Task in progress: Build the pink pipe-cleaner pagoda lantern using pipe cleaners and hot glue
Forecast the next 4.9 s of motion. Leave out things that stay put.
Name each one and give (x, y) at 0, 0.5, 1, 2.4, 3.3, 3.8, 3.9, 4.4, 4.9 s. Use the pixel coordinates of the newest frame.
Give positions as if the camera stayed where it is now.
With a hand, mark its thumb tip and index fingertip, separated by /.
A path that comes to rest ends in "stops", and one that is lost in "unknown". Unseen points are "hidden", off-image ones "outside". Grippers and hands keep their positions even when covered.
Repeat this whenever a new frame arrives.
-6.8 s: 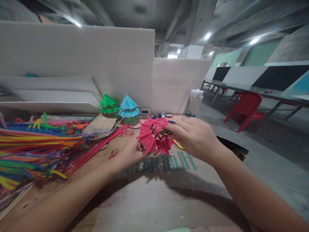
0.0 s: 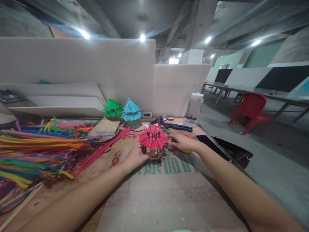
small metal snips: (168, 143) (174, 150) (174, 150) (174, 150) (174, 150) (176, 136) (177, 133) (180, 115) (179, 121)
long pink pipe cleaner: hidden hidden (121, 130) (160, 120) (146, 116) (153, 142) (148, 144) (153, 149) (144, 144)
right hand: (169, 144)/(166, 139) (172, 136)/(169, 135) (163, 126)/(164, 128) (163, 120)/(159, 121) (165, 118)/(166, 125) (169, 148)/(167, 145) (168, 145)/(167, 143) (179, 118)/(176, 115) (174, 124)/(171, 114)

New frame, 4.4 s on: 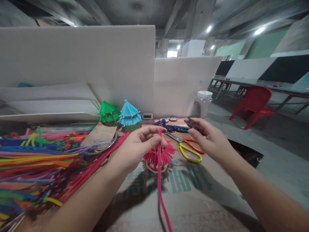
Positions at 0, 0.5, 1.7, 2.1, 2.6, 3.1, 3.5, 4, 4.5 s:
small metal snips: (190, 123) (193, 137) (175, 139) (177, 140) (178, 140) (181, 129) hidden hidden hidden
long pink pipe cleaner: (160, 180) (147, 174) (146, 180) (144, 178) (145, 178) (156, 181) (171, 187) (178, 147) (162, 133)
left hand: (164, 136)/(163, 131) (172, 145)/(168, 143) (174, 142)/(171, 148) (174, 143)/(171, 149) (173, 141)/(170, 149) (168, 141)/(167, 140) (168, 138)/(163, 143) (158, 130)/(154, 132) (154, 131)/(155, 135)
right hand: (189, 128)/(185, 122) (186, 141)/(181, 126) (183, 146)/(176, 137) (185, 143)/(176, 139) (183, 146)/(177, 137) (183, 135)/(178, 124) (177, 145)/(170, 136) (179, 141)/(172, 136) (169, 134)/(162, 135)

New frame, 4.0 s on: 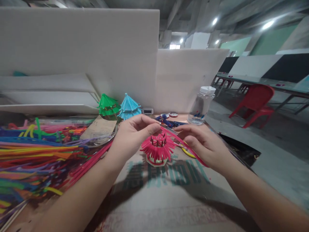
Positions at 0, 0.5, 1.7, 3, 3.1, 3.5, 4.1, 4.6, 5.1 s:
long pink pipe cleaner: (181, 142) (164, 128) (164, 126) (167, 140) (166, 133) (166, 138) (163, 140) stops
left hand: (161, 124)/(156, 126) (156, 125)/(156, 129) (152, 127)/(153, 131) (153, 129)/(146, 138) (150, 123)/(143, 134) (154, 129)/(154, 133) (153, 138)/(152, 142) (153, 139)/(150, 142) (152, 132)/(148, 138)
right hand: (181, 136)/(175, 131) (172, 129)/(164, 130) (171, 126)/(171, 129) (167, 145)/(173, 151) (170, 137)/(171, 143) (169, 135)/(168, 137) (166, 138)/(166, 140) (170, 144)/(170, 146) (169, 143)/(168, 144)

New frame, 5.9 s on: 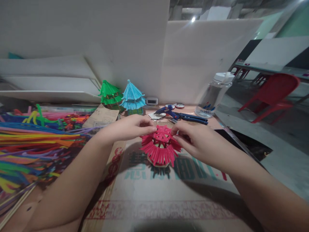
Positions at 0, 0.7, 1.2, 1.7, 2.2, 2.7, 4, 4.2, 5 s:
long pink pipe cleaner: (169, 134) (169, 133) (170, 133) (171, 134) (171, 135) (170, 134) (180, 136) (181, 135) (167, 133)
left hand: (159, 130)/(154, 135) (166, 130)/(164, 127) (165, 130)/(163, 127) (165, 130)/(164, 127) (165, 130)/(163, 127) (160, 126)/(151, 132) (154, 138)/(155, 139) (154, 137)/(154, 139) (159, 134)/(153, 140)
right hand: (176, 137)/(173, 138) (176, 136)/(173, 139) (177, 137)/(176, 140) (176, 136)/(174, 139) (177, 139)/(175, 142) (177, 138)/(175, 142) (179, 133)/(175, 137) (180, 131)/(175, 136) (177, 133)/(163, 134)

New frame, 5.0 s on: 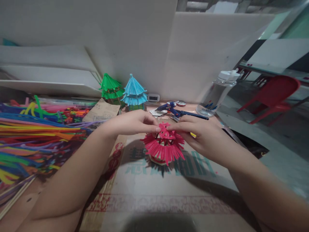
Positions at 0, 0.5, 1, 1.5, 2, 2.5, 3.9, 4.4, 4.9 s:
pink pipe-cleaner pagoda lantern: (163, 144) (164, 144) (164, 144) (164, 145) (164, 145) (164, 144) (150, 140) (158, 129) (158, 129)
long pink pipe cleaner: (169, 130) (170, 129) (171, 129) (173, 126) (161, 65) (169, 114) (175, 124) hidden hidden
blue hot glue gun: (167, 106) (167, 106) (167, 106) (167, 106) (167, 106) (167, 106) (180, 101) (178, 104) (178, 105)
white paper scrap: (157, 113) (157, 113) (157, 113) (157, 113) (157, 113) (157, 113) (165, 101) (161, 103) (158, 104)
left hand: (162, 131)/(156, 136) (162, 131)/(157, 136) (161, 131)/(157, 136) (165, 125)/(168, 132) (148, 108)/(150, 90) (151, 129)/(159, 131) (146, 121)/(147, 124) (150, 101)/(147, 111) (150, 106)/(148, 110)
right hand: (180, 130)/(166, 131) (180, 131)/(169, 134) (181, 130)/(172, 135) (180, 125)/(172, 124) (190, 110)/(189, 104) (168, 111)/(169, 108) (175, 107)/(172, 106) (172, 109)/(169, 110) (173, 110)/(171, 110)

